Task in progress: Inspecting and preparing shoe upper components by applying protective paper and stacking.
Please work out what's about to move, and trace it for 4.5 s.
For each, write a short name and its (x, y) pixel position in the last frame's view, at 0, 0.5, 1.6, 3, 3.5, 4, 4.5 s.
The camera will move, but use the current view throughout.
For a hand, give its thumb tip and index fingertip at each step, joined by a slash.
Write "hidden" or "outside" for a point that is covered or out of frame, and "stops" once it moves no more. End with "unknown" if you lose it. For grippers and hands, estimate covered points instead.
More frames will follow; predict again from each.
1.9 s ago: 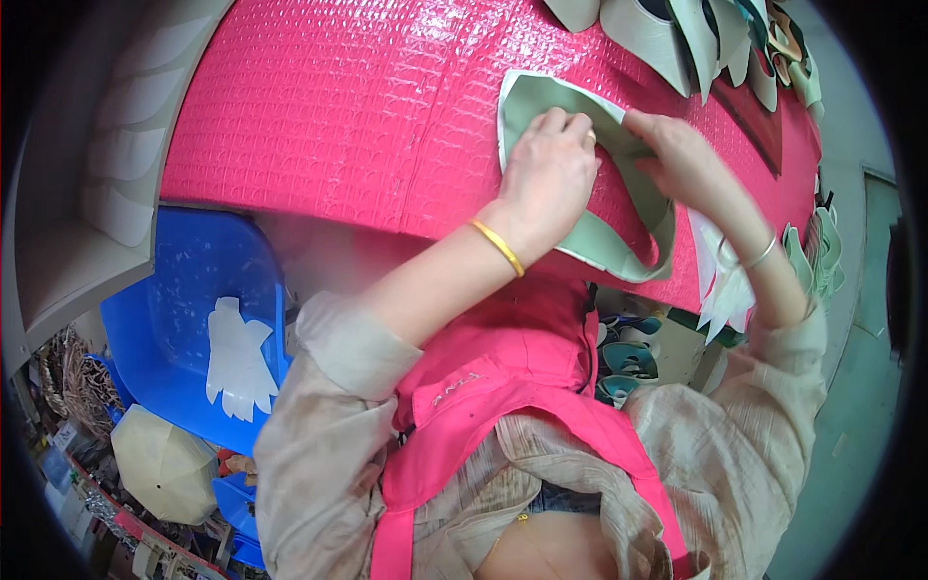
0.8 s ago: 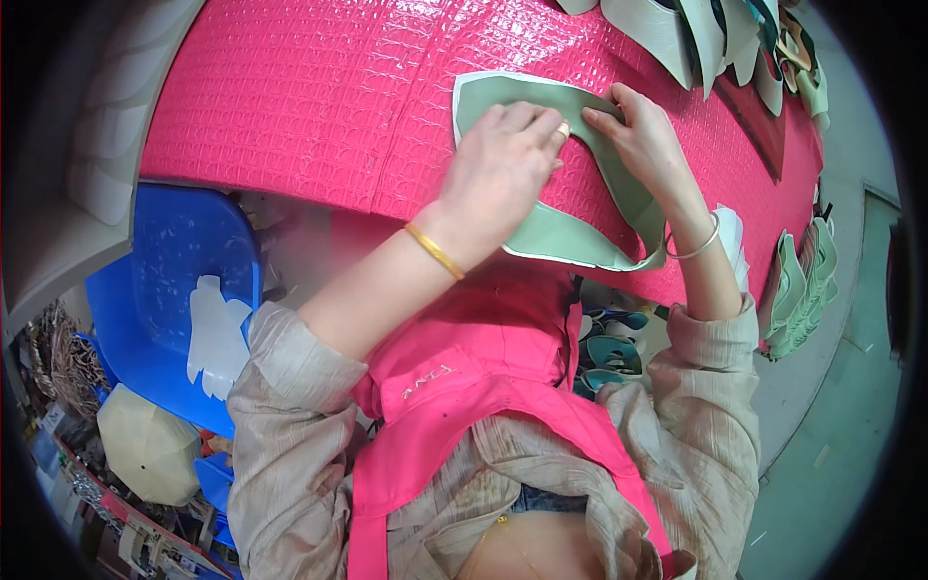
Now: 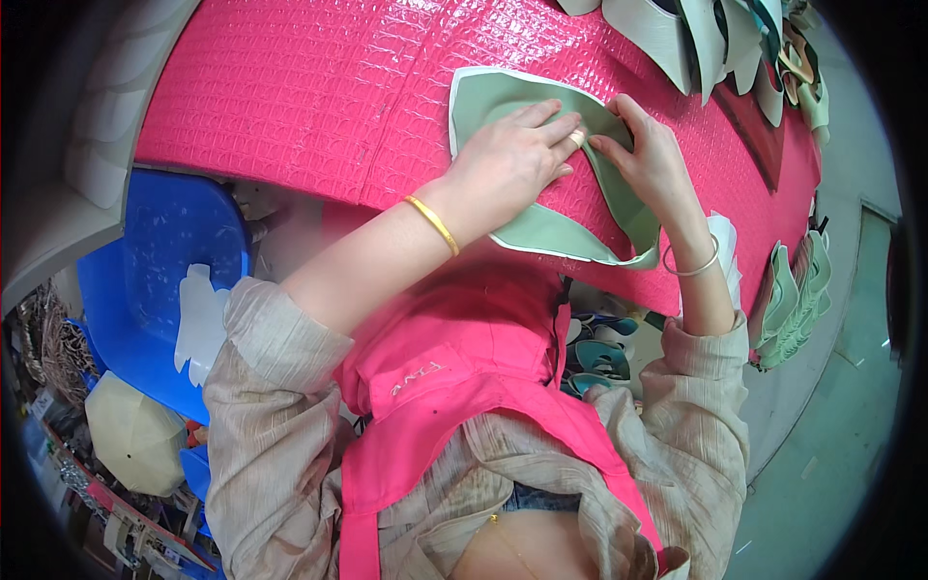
mint green shoe upper: (580, 113) (606, 153) (537, 116) (565, 123) (473, 97) (450, 89) (508, 49)
left hand: (565, 168)/(578, 135) (571, 172)/(593, 142) (515, 179)/(540, 144) (454, 231)/(475, 200) (442, 194)/(451, 151) (374, 157)/(361, 103) (486, 50)/(494, 48)
right hand: (594, 140)/(606, 110) (627, 192)/(629, 136) (560, 195)/(551, 135) (550, 214)/(526, 155) (530, 170)/(506, 122) (528, 132)/(507, 83) (604, 118)/(591, 79)

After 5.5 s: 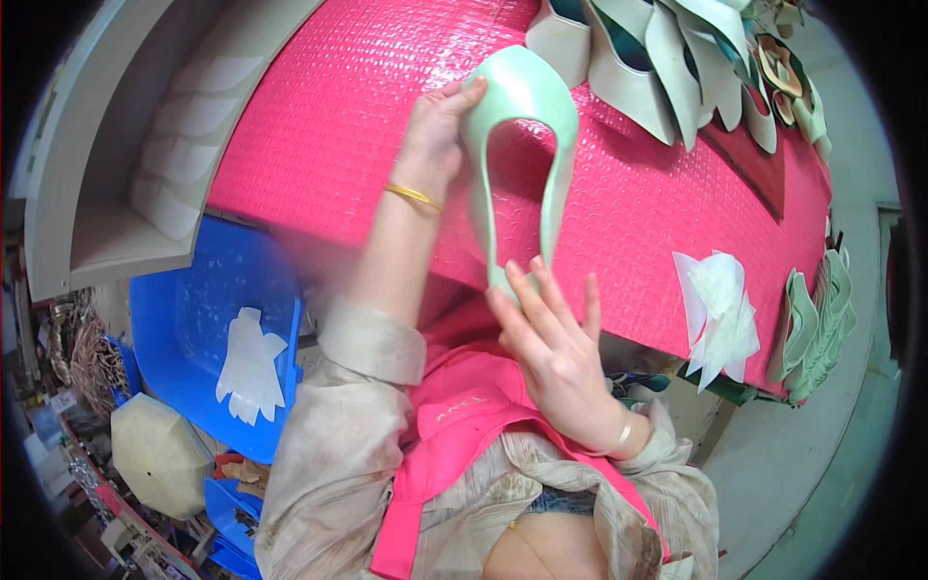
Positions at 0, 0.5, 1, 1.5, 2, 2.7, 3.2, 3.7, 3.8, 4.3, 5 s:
mint green shoe upper: (522, 104) (608, 164) (618, 236) (513, 185) (570, 197) (800, 327) stops
white shoe upper with teal and green lining: hidden hidden hidden hidden hidden hidden outside (756, 58) (754, 61) (815, 128) (749, 265)
cream shoe upper with teal lining: hidden hidden hidden hidden hidden hidden hidden outside outside (734, 80) (735, 96)
left hand: (485, 81)/(492, 78) (597, 203)/(577, 218) (558, 347)/(566, 316) (541, 292)/(553, 251) (438, 179)/(445, 151) (563, 219)/(583, 200) outside outside outside outside (751, 70)/(737, 66)
right hand: (519, 334)/(523, 282) (626, 166)/(609, 166) (695, 210)/(663, 176) (598, 279)/(578, 239) (696, 280)/(688, 269) (772, 358)/(787, 348) outside (792, 60)/(778, 42) (792, 60)/(779, 43) (834, 176)/(828, 142) (732, 334)/(733, 314)

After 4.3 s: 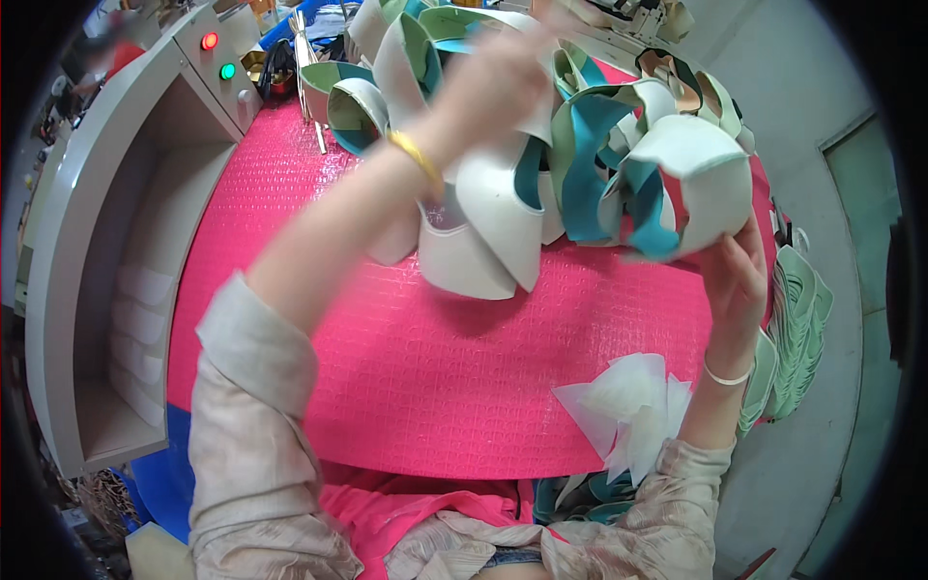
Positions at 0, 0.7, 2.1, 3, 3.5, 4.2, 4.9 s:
white shoe upper with teal and green lining: (693, 181) (609, 407) (388, 371) (388, 371) (350, 408) (342, 454) (344, 460)
triangular white toe sheet: hidden hidden (622, 430) (547, 481) (385, 365) (351, 392) (351, 391)
left hand: (528, 75)/(560, 42) (588, 157)/(577, 152) (635, 397)/(627, 383) (540, 488)/(549, 455) (346, 364)/(345, 347) (331, 398)/(337, 411) (328, 402)/(317, 404)
right hand: (730, 235)/(719, 184) (607, 470)/(598, 457) (635, 426)/(639, 424) (640, 454)/(610, 424) (422, 347)/(401, 343) (373, 370)/(383, 371) (372, 373)/(389, 375)

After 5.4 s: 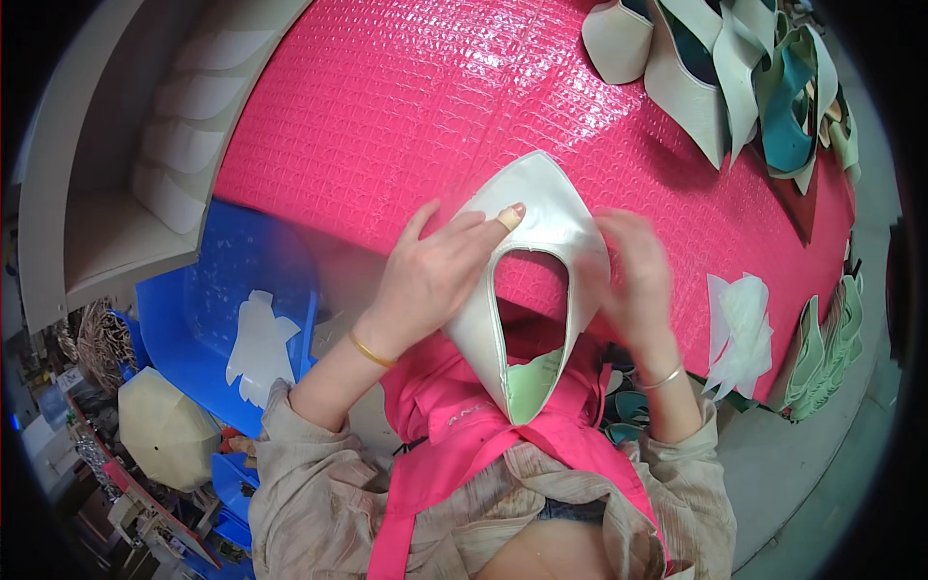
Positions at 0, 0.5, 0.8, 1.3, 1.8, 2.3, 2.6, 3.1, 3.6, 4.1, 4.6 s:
white shoe upper with teal and green lining: (486, 290) (485, 278) (496, 155) (499, 142) (495, 135) (488, 124) (488, 124) (488, 124) (513, 133) (636, 94) (619, 91)
triangular white toe sheet: (534, 200) (517, 204) (506, 84) (524, 77) (518, 79) (510, 81) (510, 81) (510, 81) (510, 81) hidden hidden
winged white heel sheet: (220, 49) (220, 49) (220, 49) (231, 46) (233, 43) outside outside (654, 206) (758, 259) (783, 206) (785, 163)
left hand: (476, 260)/(507, 218) (372, 215)/(381, 182) (258, 52)/(257, 31) (255, 57)/(259, 50) (252, 42)/(242, 40) outside outside (572, 387)/(638, 222) (534, 307)/(537, 258) (692, 156)/(667, 161) (673, 38)/(720, 109)
right hand: (564, 276)/(582, 232) (557, 239)/(550, 217) (578, 129)/(585, 97) (617, 148)/(615, 140) unknown

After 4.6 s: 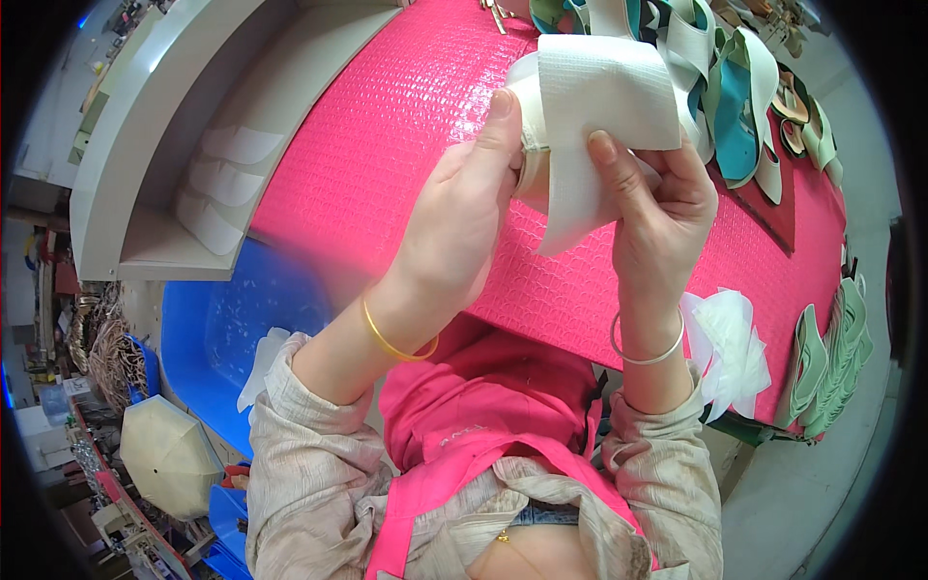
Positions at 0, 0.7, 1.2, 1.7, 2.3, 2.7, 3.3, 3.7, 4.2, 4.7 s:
white shoe upper with teal and green lining: (528, 130) (556, 144) (559, 103) (569, 130) (551, 155) (550, 168) (530, 176) (555, 186) (474, 152) (478, 140)
winged white heel sheet: (594, 123) (621, 105) (616, 81) (608, 181) (573, 262) (563, 217) (528, 251) (556, 228) (470, 182) (467, 165)
left hand: (496, 83)/(582, 118) outside/(627, 27) outside (563, 229)/(572, 203) (541, 252)/(552, 233) (535, 282)/(546, 261) (539, 230)/(524, 179) (529, 278)/(527, 245) (443, 156)/(470, 152) (412, 126)/(447, 134)
right hand: (595, 144)/(615, 95) (609, 173)/(676, 121) (576, 168)/(602, 144) (634, 235)/(663, 190) (637, 288)/(665, 184) (584, 148)/(610, 113) (535, 181)/(572, 127) (581, 167)/(573, 160) (500, 211)/(483, 182) (481, 206)/(479, 217)

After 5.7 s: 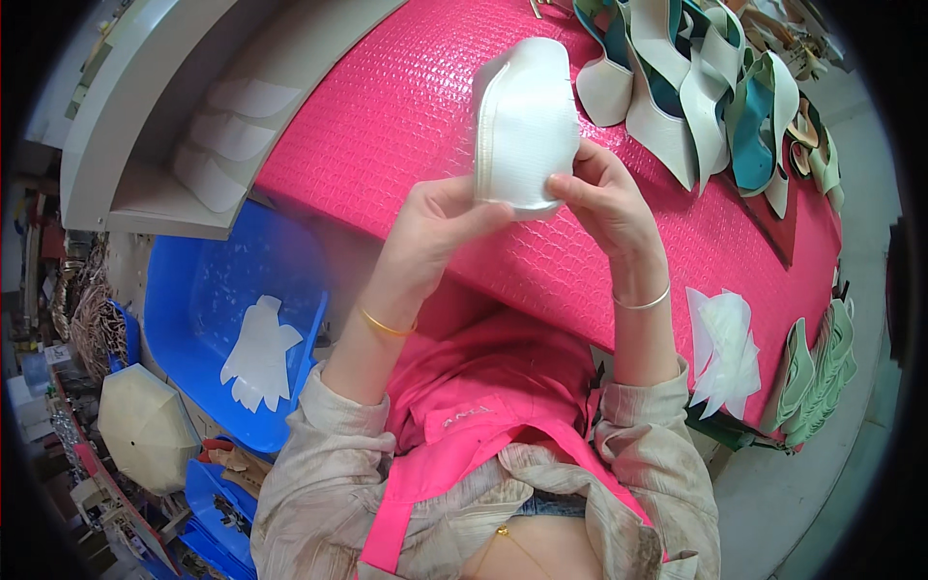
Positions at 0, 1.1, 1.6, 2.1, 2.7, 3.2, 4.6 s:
white shoe upper with teal and green lining: (525, 123) (504, 168) (549, 80) (534, 105) (542, 127) (578, 161) (548, 149)
left hand: (502, 195)/(516, 180) (366, 119)/(449, 80) (403, 19)/outside (416, 96)/(508, 58) (418, 99)/(510, 70) (508, 53)/(561, 68) (570, 265)/(583, 189)
right hand: (541, 190)/(522, 151) (561, 120)/(539, 117) (541, 125)/(578, 54) (593, 101)/(605, 100) (614, 116)/(591, 124) (631, 54)/(611, 49) (601, 76)/(566, 55)

